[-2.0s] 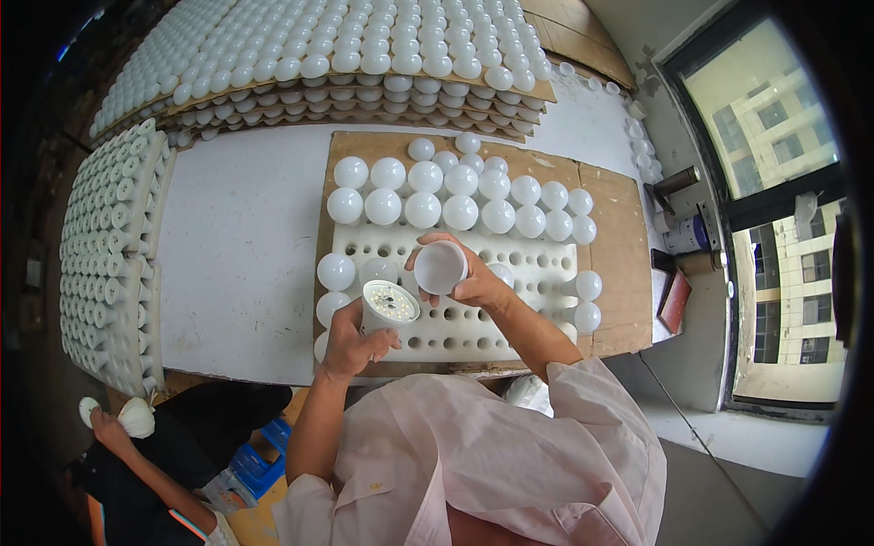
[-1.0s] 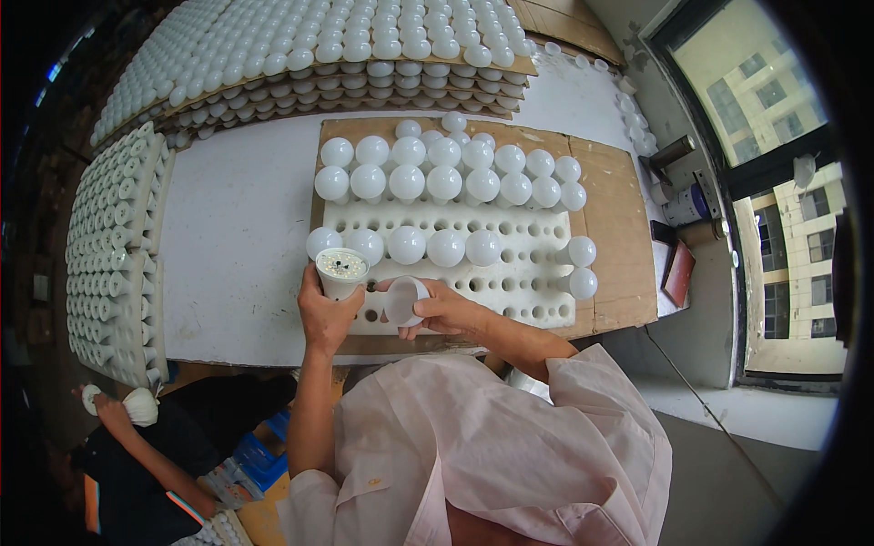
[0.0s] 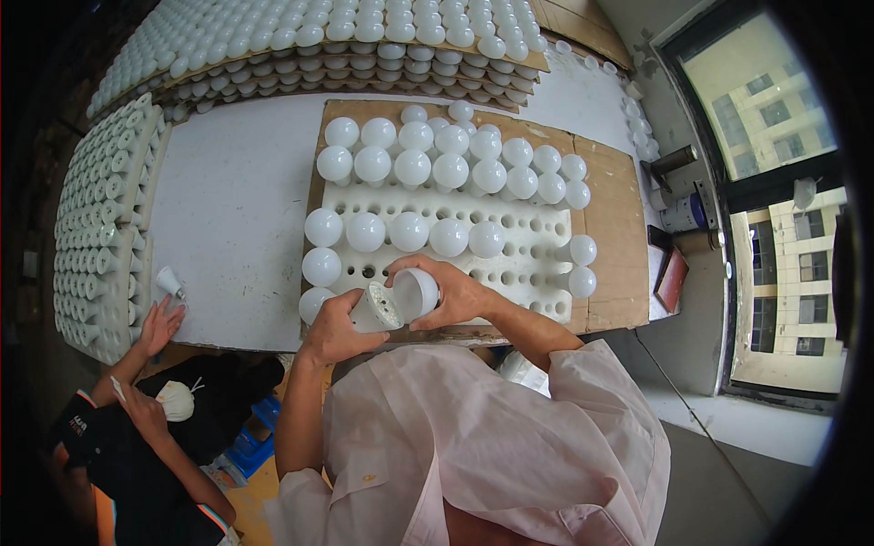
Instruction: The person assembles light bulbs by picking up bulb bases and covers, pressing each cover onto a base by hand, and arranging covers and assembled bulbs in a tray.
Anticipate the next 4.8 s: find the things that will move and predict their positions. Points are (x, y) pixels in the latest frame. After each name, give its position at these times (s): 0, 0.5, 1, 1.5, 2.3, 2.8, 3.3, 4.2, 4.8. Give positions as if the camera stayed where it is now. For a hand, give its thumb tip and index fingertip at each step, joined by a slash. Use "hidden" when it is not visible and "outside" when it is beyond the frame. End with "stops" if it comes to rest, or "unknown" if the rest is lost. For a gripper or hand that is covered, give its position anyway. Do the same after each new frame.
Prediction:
white LED bulb base: (374, 310) (374, 323) (372, 328) (380, 335) (380, 273) hidden hidden hidden hidden
white dome bulb cover: (414, 293) (400, 319) (398, 331) (400, 330) (399, 270) (361, 269) stops
white LED bulb base: (169, 283) (169, 283) (169, 283) (169, 283) (169, 283) (197, 288) (203, 292) (330, 242) (357, 295)
white dome bulb cover: (414, 115) (414, 115) (414, 115) (414, 115) (414, 115) (414, 115) (417, 120) (443, 211) (408, 267)
left hand: (384, 337)/(377, 305) (386, 346)/(376, 319) (389, 336)/(383, 325) (390, 322)/(389, 323) (267, 314)/(267, 299) (209, 305)/(179, 300) (212, 304)/(191, 301) (316, 269)/(343, 238) (352, 302)/(377, 293)
right hand: (414, 332)/(391, 271) (401, 352)/(373, 290) (397, 346)/(368, 310) (385, 348)/(369, 315) (401, 292)/(388, 257) (392, 270)/(377, 246) (421, 128)/(416, 104) (451, 233)/(432, 180) (404, 311)/(388, 241)

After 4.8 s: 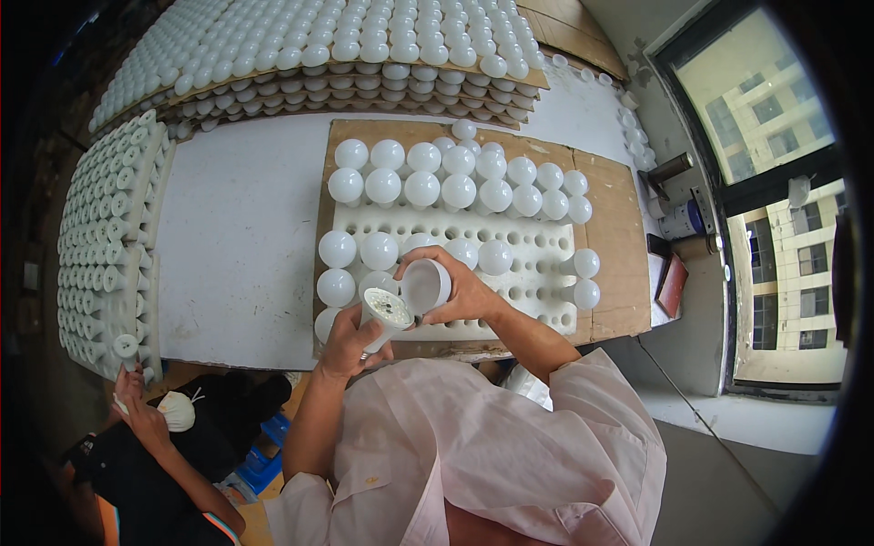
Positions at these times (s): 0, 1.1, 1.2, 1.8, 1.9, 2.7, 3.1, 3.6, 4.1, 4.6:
white LED bulb base: (385, 315) (375, 340) (375, 342) (375, 313) (390, 299) hidden hidden hidden hidden hidden
white dome bulb cover: (425, 285) (409, 339) (409, 341) (415, 295) (434, 289) (375, 327) stops
white LED bulb base: (126, 347) (126, 347) (126, 347) (126, 347) (126, 347) (126, 347) (126, 347) (252, 250) (443, 218) (547, 332)
white dome bulb cover: (442, 145) (442, 145) (442, 145) (442, 145) (442, 145) (442, 145) (441, 148) (454, 114) (460, 239) (477, 295)
left hand: (374, 321)/(395, 311) (400, 350)/(396, 340) (400, 351)/(395, 340) (368, 309)/(372, 307) (336, 303)/(338, 294) (256, 313)/(253, 287) (268, 298)/(264, 271) (269, 296)/(253, 284) (387, 306)/(388, 274) (434, 345)/(430, 316)
right hand: (423, 328)/(405, 261) (401, 360)/(375, 320) (397, 361)/(374, 326) (407, 329)/(401, 288) (415, 323)/(413, 284) (430, 224)/(422, 202) (443, 152)/(434, 133) (455, 125)/(450, 101) (476, 266)/(445, 207) (466, 339)/(461, 278)

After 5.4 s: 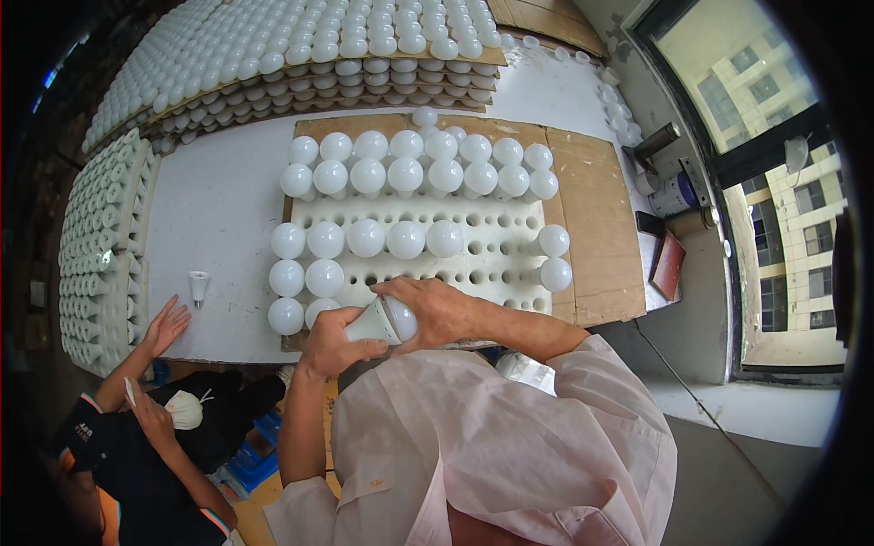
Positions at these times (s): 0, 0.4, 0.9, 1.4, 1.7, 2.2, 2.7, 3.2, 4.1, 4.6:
white dome bulb cover: (399, 319) (401, 332) (404, 321) (372, 282) (367, 279) (360, 272) stops
white LED bulb base: (198, 287) (198, 287) (198, 287) (198, 287) (198, 287) (187, 228) (190, 226) (194, 192) (348, 264) (349, 298)
white dome bulb cover: (427, 132) (427, 132) (427, 132) (427, 132) (427, 132) (427, 132) (436, 147) (440, 104) (408, 267) (393, 303)
left hand: (384, 346)/(382, 327) (389, 352)/(383, 335) (393, 342)/(392, 335) (258, 312)/(258, 304) (232, 281)/(220, 278) (211, 251)/(197, 264) (213, 277)/(209, 276) (224, 286)/(225, 270) (376, 314)/(376, 292) (380, 335)/(374, 314)
right hand: (400, 353)/(378, 289) (394, 354)/(370, 310) (396, 346)/(386, 312) (373, 307)/(358, 275) (373, 306)/(348, 277) (428, 170)/(426, 144) (448, 151)/(428, 139) (434, 120)/(437, 92) (408, 306)/(382, 244) (399, 337)/(368, 275)

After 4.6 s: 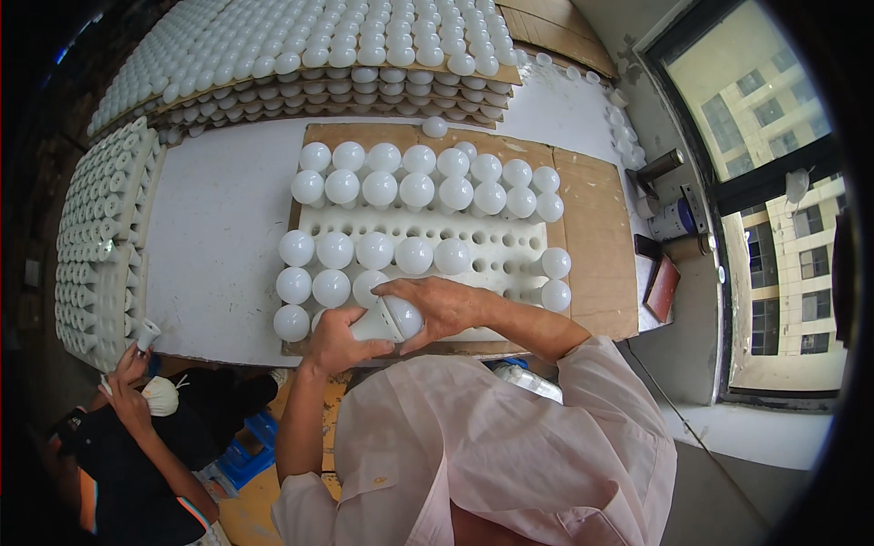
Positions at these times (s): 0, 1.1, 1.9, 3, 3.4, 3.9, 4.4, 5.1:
white LED bulb base: (376, 322) (397, 284) hidden hidden hidden hidden hidden hidden
white dome bulb cover: (402, 318) (427, 278) (370, 325) (370, 325) hidden hidden hidden hidden
white LED bulb base: (145, 334) (145, 334) (145, 334) (358, 248) (409, 285) (408, 314) (414, 330) (404, 321)
white dome bulb cover: (464, 150) (464, 150) (464, 150) (462, 197) (445, 278) (424, 312) (435, 334) (422, 298)
left hand: (388, 348)/(381, 328) (294, 289)/(285, 271) (256, 311)/(255, 287) (363, 307)/(364, 279) (408, 323)/(407, 304) (413, 339)/(406, 323) (421, 356)/(412, 331) (391, 292)/(414, 303)
right hand: (407, 352)/(379, 290) (417, 302)/(413, 261) (437, 192)/(434, 166) (472, 218)/(446, 179) (439, 320)/(423, 259) (424, 349)/(400, 287) (422, 352)/(407, 323) (422, 336)/(409, 268)

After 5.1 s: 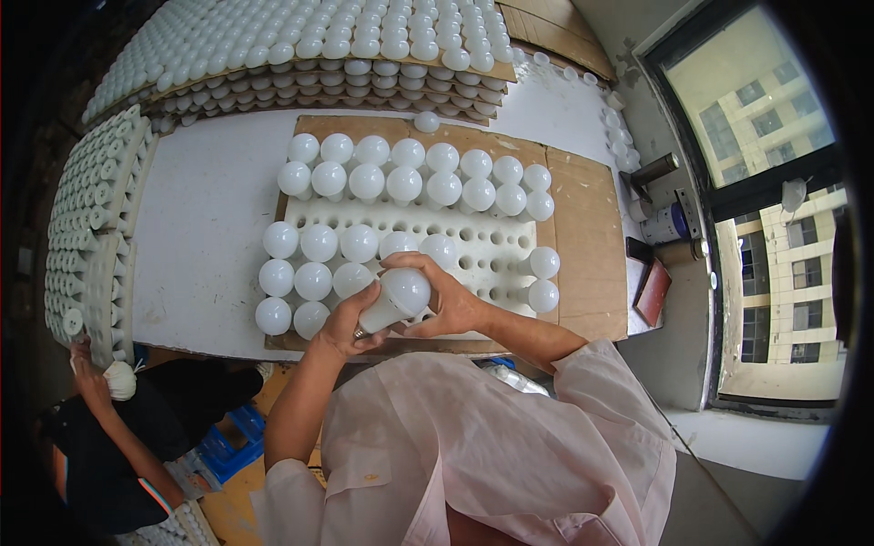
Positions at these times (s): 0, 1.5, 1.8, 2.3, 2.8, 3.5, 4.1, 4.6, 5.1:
white dome bulb cover: (313, 281) (286, 283) (266, 302) (275, 286) stops
white dome bulb cover: (310, 319) (286, 321) (269, 340) (275, 325) stops
white dome bulb cover: (352, 280) (320, 290) (303, 306) (313, 286) stops
white dome bulb cover: hidden (323, 328) (308, 342) (315, 326) stops
white dome bulb cover: (406, 291) (360, 334) (348, 342) (355, 325) stops
white LED bulb base: (74, 324) (74, 324) (74, 324) (74, 324) (203, 213) (523, 240) (510, 318) (488, 325) (480, 335)
white dome bulb cover: hidden hidden hidden (410, 172) (448, 114) (507, 250) (476, 296) (465, 307) (448, 329)
white perforated bulb tray: (407, 254) (389, 261) (375, 271) (375, 259) stops
left hand: (374, 284)/(398, 296) (245, 315)/(243, 305) (226, 325)/(220, 314) (213, 313)/(192, 286) (214, 283)/(201, 275) (412, 324)/(402, 290) (444, 351)/(437, 318) (437, 356)/(427, 322) (435, 362)/(424, 337)
right hand: (405, 330)/(393, 260) (509, 273)/(503, 270) (512, 248)/(506, 245) (429, 174)/(407, 169) (455, 125)/(447, 97) (521, 296)/(484, 215) (473, 333)/(457, 270) (465, 346)/(441, 285) (455, 357)/(423, 304)

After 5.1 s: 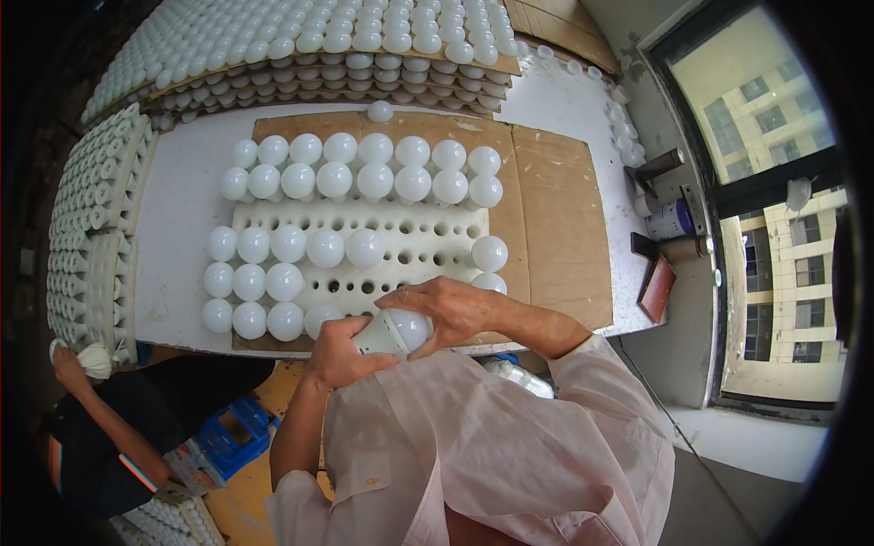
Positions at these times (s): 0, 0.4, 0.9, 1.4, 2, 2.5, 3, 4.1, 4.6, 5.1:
white LED bulb base: (380, 337) (380, 343) (357, 282) hidden hidden hidden hidden hidden hidden hidden
white dome bulb cover: (408, 328) (409, 340) (391, 277) (330, 285) stops
white LED bulb base: hidden hidden hidden hidden (190, 129) (190, 129) (190, 129) (236, 273) (371, 305) (372, 314)
white dome bulb cover: (299, 156) (299, 156) (299, 156) (299, 156) (299, 156) (306, 160) (389, 136) (422, 225) (418, 279) (410, 300)
left hand: (393, 362)/(386, 335) (399, 363)/(390, 338) (301, 325)/(294, 302) (229, 326)/(223, 318) (209, 339)/(208, 337) (207, 353)/(205, 351) (182, 312)/(174, 302) (250, 306)/(254, 270) (384, 336)/(386, 311) (387, 344)/(383, 320)
right hand: (416, 357)/(381, 302) (396, 358)/(377, 326) (382, 301)/(370, 265) (344, 268)/(324, 252) (363, 164)/(335, 146) (341, 177)/(301, 177) (400, 162)/(390, 149) (429, 251)/(415, 200) (421, 312)/(398, 251) (408, 337)/(383, 274)

